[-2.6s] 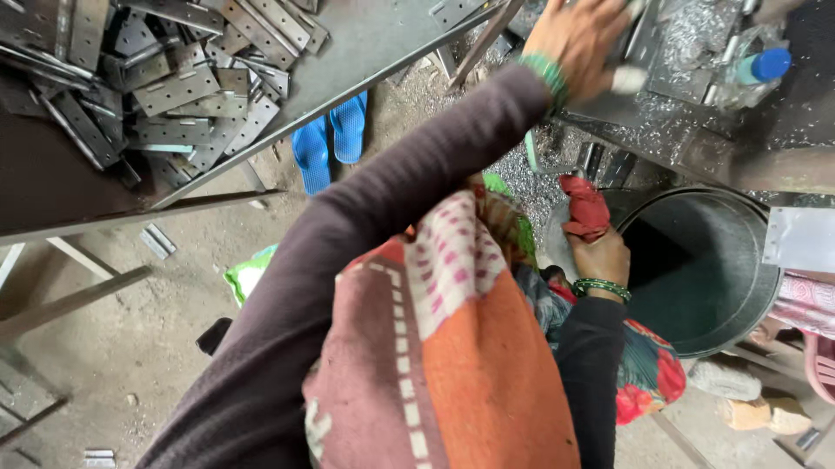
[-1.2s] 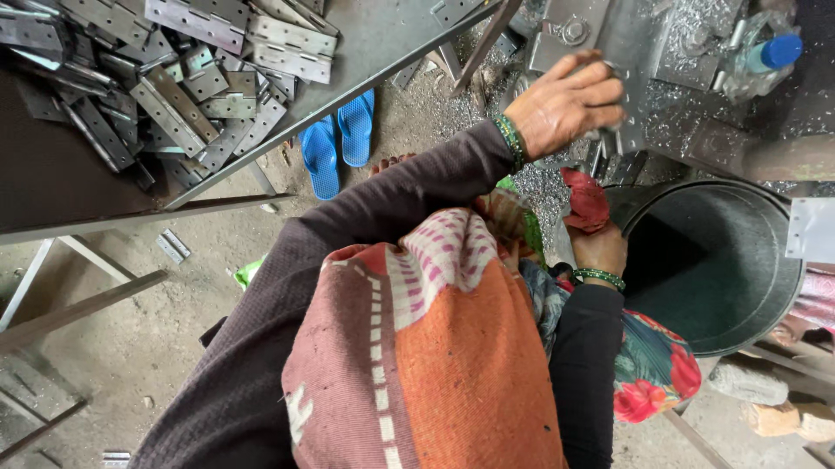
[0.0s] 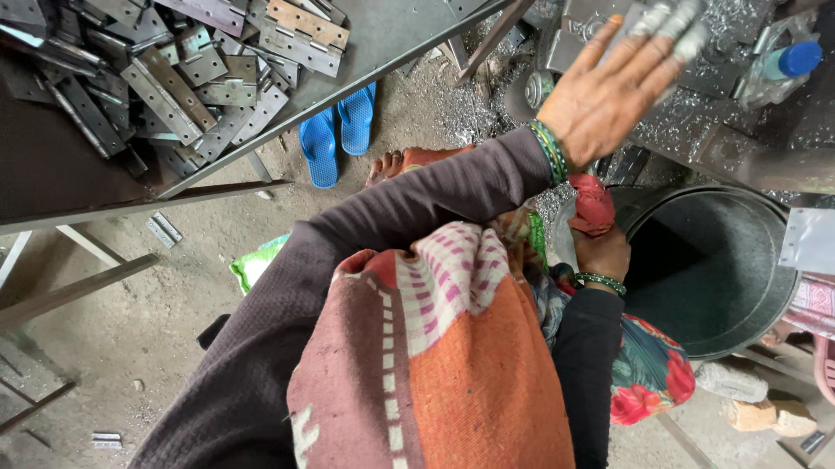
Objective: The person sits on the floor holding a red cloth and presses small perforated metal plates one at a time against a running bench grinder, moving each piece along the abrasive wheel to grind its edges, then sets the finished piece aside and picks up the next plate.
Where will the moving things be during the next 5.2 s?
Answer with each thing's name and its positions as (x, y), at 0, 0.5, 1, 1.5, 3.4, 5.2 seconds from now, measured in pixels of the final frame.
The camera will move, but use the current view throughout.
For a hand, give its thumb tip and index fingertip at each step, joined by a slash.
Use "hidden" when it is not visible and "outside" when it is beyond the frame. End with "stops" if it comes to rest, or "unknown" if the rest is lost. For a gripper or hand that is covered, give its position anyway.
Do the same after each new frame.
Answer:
lever handle wrapped in red cloth: (591, 205) (595, 202) (580, 203) (568, 207) (484, 217) (418, 239)
steel hinge: (646, 55) (642, 61) (635, 48) (609, 62) hidden hidden
left hand: (658, 101)/(677, 49) (627, 114)/(631, 48) (616, 94)/(626, 45) (592, 106)/(602, 66) unknown
right hand: (570, 222)/(594, 225) (577, 227)/(596, 228) (567, 223)/(585, 233) (561, 220)/(574, 225) (475, 230)/(488, 238) (301, 216)/(305, 194)

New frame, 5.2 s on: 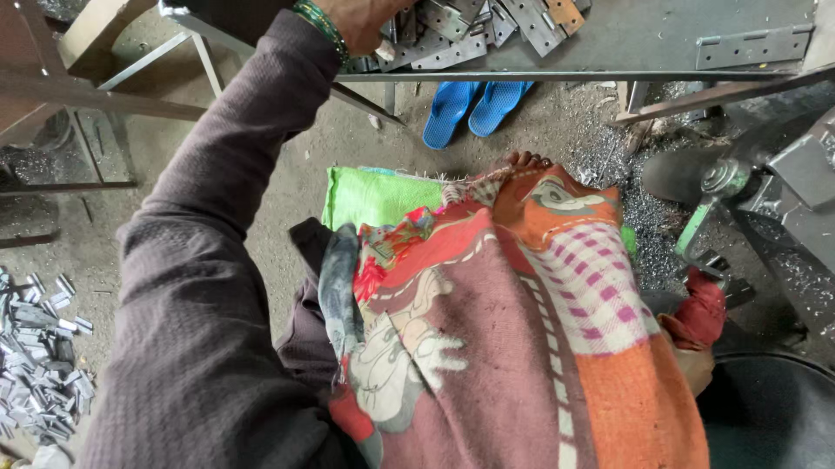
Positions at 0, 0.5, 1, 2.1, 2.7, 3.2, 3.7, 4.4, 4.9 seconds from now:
lever handle wrapped in red cloth: (698, 310) (712, 310) (704, 308) (712, 319) (717, 315) (712, 312) (706, 314) (697, 320) (705, 323)
dark steel hinge: hidden hidden hidden hidden hidden (746, 24) outside outside outside
shiny silver hinge: hidden hidden (469, 17) (679, 55) stops
right hand: (537, 185)/(552, 161) (513, 166)/(531, 141) (514, 173)/(531, 152) (658, 260)/(684, 250) (684, 318)/(707, 314) (678, 319)/(702, 325) (673, 318)/(694, 335) (680, 333)/(698, 348) (667, 328)/(677, 341)

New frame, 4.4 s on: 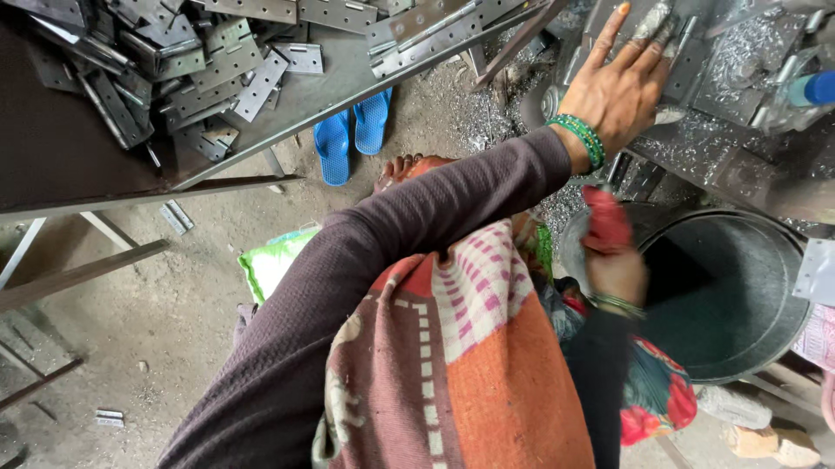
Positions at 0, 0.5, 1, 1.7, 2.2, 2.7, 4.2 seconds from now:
lever handle wrapped in red cloth: (605, 221) (614, 219) (633, 218) (611, 218) (614, 218) (617, 216) (607, 217)
dark steel hinge: (678, 59) (679, 65) (691, 54) (698, 31) (698, 25) (698, 17) (681, 49)
left hand: (648, 96)/(661, 50) (642, 101)/(665, 57) (658, 81)/(680, 45) (671, 51)/(698, 13) unknown

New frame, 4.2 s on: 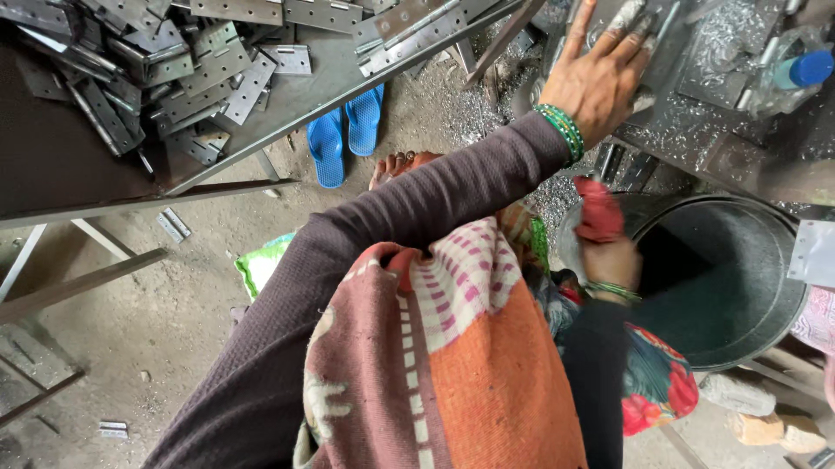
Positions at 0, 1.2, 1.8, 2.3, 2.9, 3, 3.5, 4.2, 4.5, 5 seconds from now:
dark steel hinge: (659, 46) (648, 36) (646, 27) (642, 16) hidden hidden hidden hidden hidden hidden
brownish steel hinge: (410, 18) (410, 18) (410, 18) (410, 18) (406, 1) (407, 2) (434, 10) (521, 19) (631, 42) (644, 78)
left hand: (637, 90)/(645, 39) (637, 62)/(651, 22) (648, 28)/outside (656, 50)/outside (415, 22)/outside (419, 19)/outside (461, 31)/outside (560, 57)/(525, 10) (629, 52)/outside (625, 105)/(628, 49)
right hand: (585, 229)/(604, 233) (582, 231)/(598, 240) (570, 225)/(587, 235) (577, 226)/(594, 223) (574, 227)/(594, 223) (573, 227)/(594, 223) (573, 225)/(594, 222) (572, 225)/(594, 222) (572, 226)/(595, 225) (583, 235)/(606, 234)

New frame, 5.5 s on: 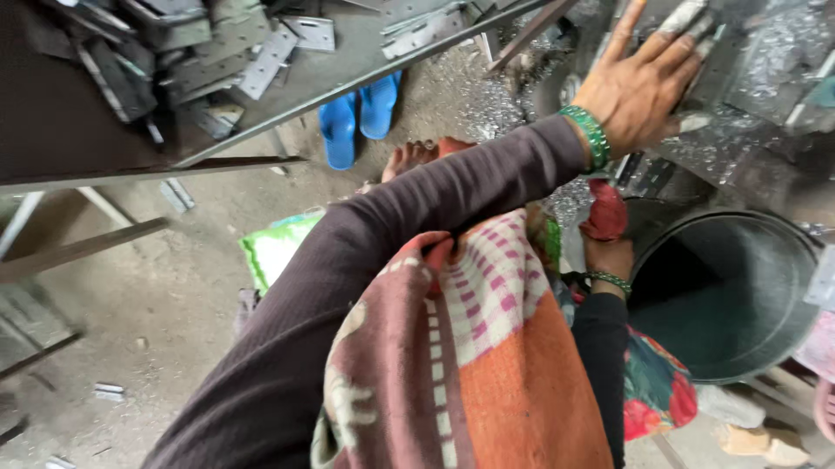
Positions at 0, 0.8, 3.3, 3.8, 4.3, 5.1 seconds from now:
lever handle wrapped in red cloth: (604, 211) (628, 215) (624, 218) (632, 216) (613, 213) (631, 220)
brownish steel hinge: (705, 65) (710, 59) hidden (728, 21) (682, 127) (709, 59)
right hand: (590, 230)/(608, 236) (599, 237)/(615, 240) (600, 234)/(613, 241) (608, 243)/(632, 240) (587, 226)/(608, 231) (598, 244)/(623, 244)

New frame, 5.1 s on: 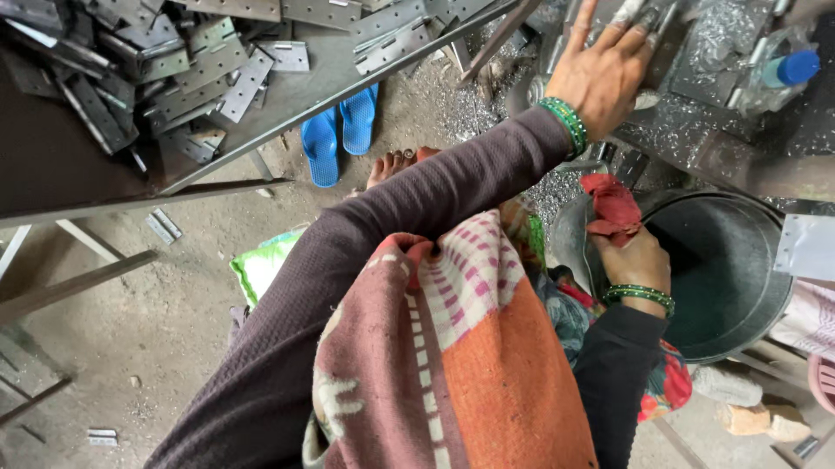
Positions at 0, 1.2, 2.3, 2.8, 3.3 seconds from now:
lever handle wrapped in red cloth: (611, 207) (604, 209) (606, 208) (591, 208) (581, 209)
brownish steel hinge: (661, 46) (652, 39) (657, 23) (656, 20) (644, 32)
left hand: (624, 85)/(644, 34) (625, 75)/(643, 33) (624, 60)/(644, 22) (638, 56)/(653, 16) (632, 52)/(657, 11)
right hand: (582, 233)/(606, 232) (577, 233)/(598, 243) (582, 231)/(601, 234) (580, 224)/(593, 232) (572, 223)/(585, 233)

